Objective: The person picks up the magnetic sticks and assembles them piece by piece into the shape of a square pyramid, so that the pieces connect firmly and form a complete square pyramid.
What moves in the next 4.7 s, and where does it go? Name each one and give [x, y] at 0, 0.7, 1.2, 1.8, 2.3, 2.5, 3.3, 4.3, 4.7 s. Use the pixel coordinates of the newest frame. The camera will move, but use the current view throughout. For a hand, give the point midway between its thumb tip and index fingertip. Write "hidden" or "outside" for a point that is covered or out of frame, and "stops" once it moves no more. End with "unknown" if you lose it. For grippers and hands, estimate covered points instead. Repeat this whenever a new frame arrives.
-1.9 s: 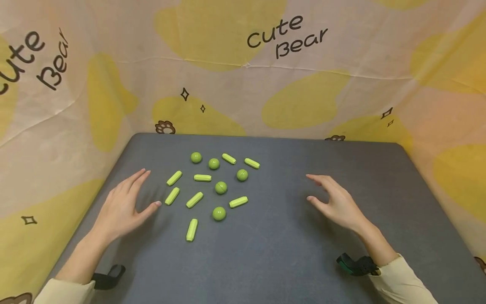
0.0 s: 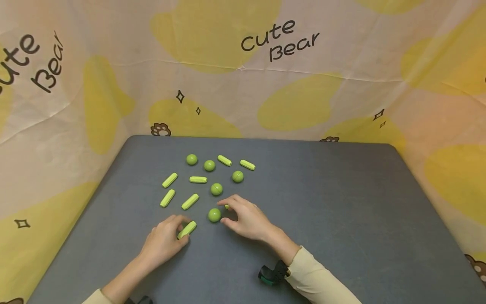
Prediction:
light green magnetic stick: [187, 230] [178, 221] [185, 214] [211, 204] [239, 200] [249, 201] [264, 201] [264, 204] [269, 203]
green magnetic ball: [214, 215] [214, 215] [215, 214] [244, 202] [270, 199] [275, 199] [280, 201] [280, 204] [284, 203]
left hand: [186, 231] [176, 223] [182, 216] [208, 206] [236, 202] [246, 203] [261, 202] [256, 201] [227, 184]
right hand: [217, 214] [207, 216] [210, 214] [240, 202] [266, 199] [272, 199] [277, 201] [274, 204] [279, 203]

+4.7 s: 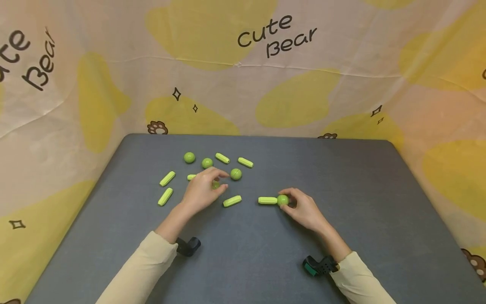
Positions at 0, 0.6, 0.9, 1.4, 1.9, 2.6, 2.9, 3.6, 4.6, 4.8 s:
green magnetic ball: [283, 200] [283, 200] [283, 201] [282, 201] [280, 202] [278, 203] [281, 203] [281, 209] [277, 222] [276, 222]
green magnetic ball: [216, 185] [215, 186] [215, 186] [223, 189] [244, 200] [248, 205] [250, 202] [255, 194] [269, 192] [269, 193]
left hand: [225, 182] [215, 185] [215, 185] [223, 188] [244, 200] [249, 205] [251, 202] [255, 193] [268, 190] [266, 190]

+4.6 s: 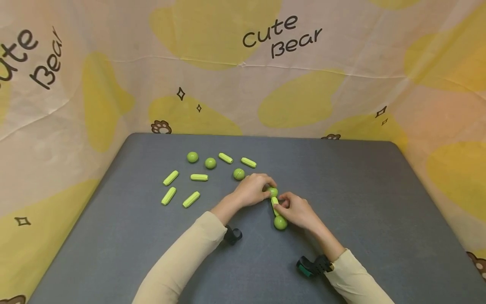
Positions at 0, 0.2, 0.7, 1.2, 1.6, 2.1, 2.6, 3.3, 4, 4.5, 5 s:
light green magnetic stick: [235, 201] [235, 201] [235, 201] [235, 201] [238, 199] [237, 200] [251, 195] [258, 192] stops
left hand: [271, 190] [269, 190] [240, 171] [233, 181] [235, 199] [234, 203] [249, 197] [255, 193] [256, 193] [249, 182] [239, 171]
right hand: [274, 204] [273, 204] [273, 204] [274, 205] [274, 205] [275, 205] [274, 205] [274, 199] [271, 190] stops

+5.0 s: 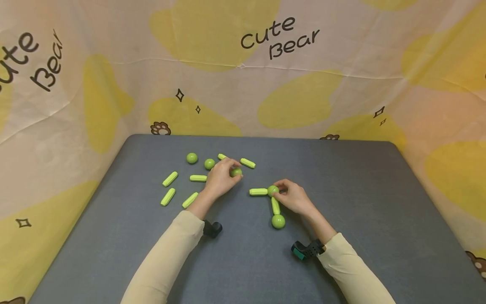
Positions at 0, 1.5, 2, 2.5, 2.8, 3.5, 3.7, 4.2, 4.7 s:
light green magnetic stick: [276, 206] [276, 206] [276, 206] [276, 206] [274, 205] [275, 205] [271, 206] [267, 208] [261, 210]
green magnetic ball: [278, 221] [278, 221] [278, 221] [278, 221] [276, 220] [272, 220] [266, 220] [256, 219] [245, 214]
green magnetic ball: [273, 192] [273, 191] [273, 191] [272, 191] [272, 191] [277, 191] [277, 193] [277, 198] [276, 207]
light green magnetic stick: [258, 192] [258, 192] [258, 192] [258, 191] [257, 190] [263, 188] [264, 187] [266, 188] [271, 193]
green magnetic ball: [236, 173] [237, 187] [242, 191] [243, 191] [243, 190] [250, 183] [251, 181] [255, 179] [267, 180]
left hand: [238, 171] [239, 187] [244, 191] [244, 192] [244, 190] [243, 192] [250, 203] [256, 217] [245, 213]
right hand: [271, 190] [271, 190] [270, 190] [270, 189] [268, 189] [273, 190] [274, 192] [273, 196] [275, 200]

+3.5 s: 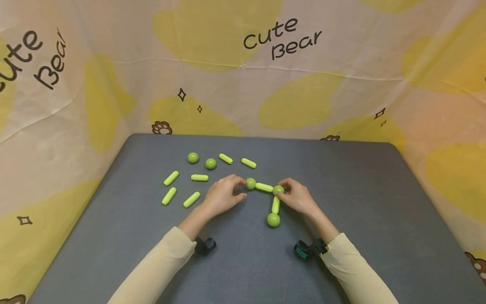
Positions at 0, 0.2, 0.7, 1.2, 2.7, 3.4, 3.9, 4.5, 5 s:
light green magnetic stick: [276, 205] [272, 206] [268, 208] [262, 210] [258, 212] stops
green magnetic ball: [273, 220] [267, 220] [257, 219] [246, 213] [242, 213] stops
green magnetic ball: [278, 191] [278, 193] [278, 198] [277, 207] [273, 212] stops
light green magnetic stick: [264, 187] [265, 186] [267, 188] [272, 193] stops
green magnetic ball: [251, 183] [252, 180] [256, 179] [268, 180] stops
light green magnetic stick: [191, 199] [191, 199] [191, 199] [191, 199] [192, 198] [199, 194] [227, 180] [247, 181] [254, 182]
left hand: [244, 191] [251, 202] [257, 217] [246, 212] [192, 196] [197, 194] [226, 181] [245, 180] [252, 183]
right hand: [274, 190] [275, 192] [274, 196] [276, 200] [271, 199] stops

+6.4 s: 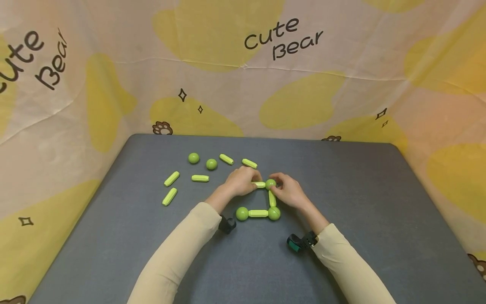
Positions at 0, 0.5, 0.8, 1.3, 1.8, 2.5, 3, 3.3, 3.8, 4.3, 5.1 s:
green magnetic ball: [212, 164] [212, 164] [212, 164] [212, 164] [212, 164] [226, 166] [234, 177] [238, 183] [242, 186] stops
left hand: [257, 185] [245, 175] [226, 161] [213, 156] [211, 161] [225, 164] [233, 174] [238, 181] [242, 186] [242, 186] [222, 177]

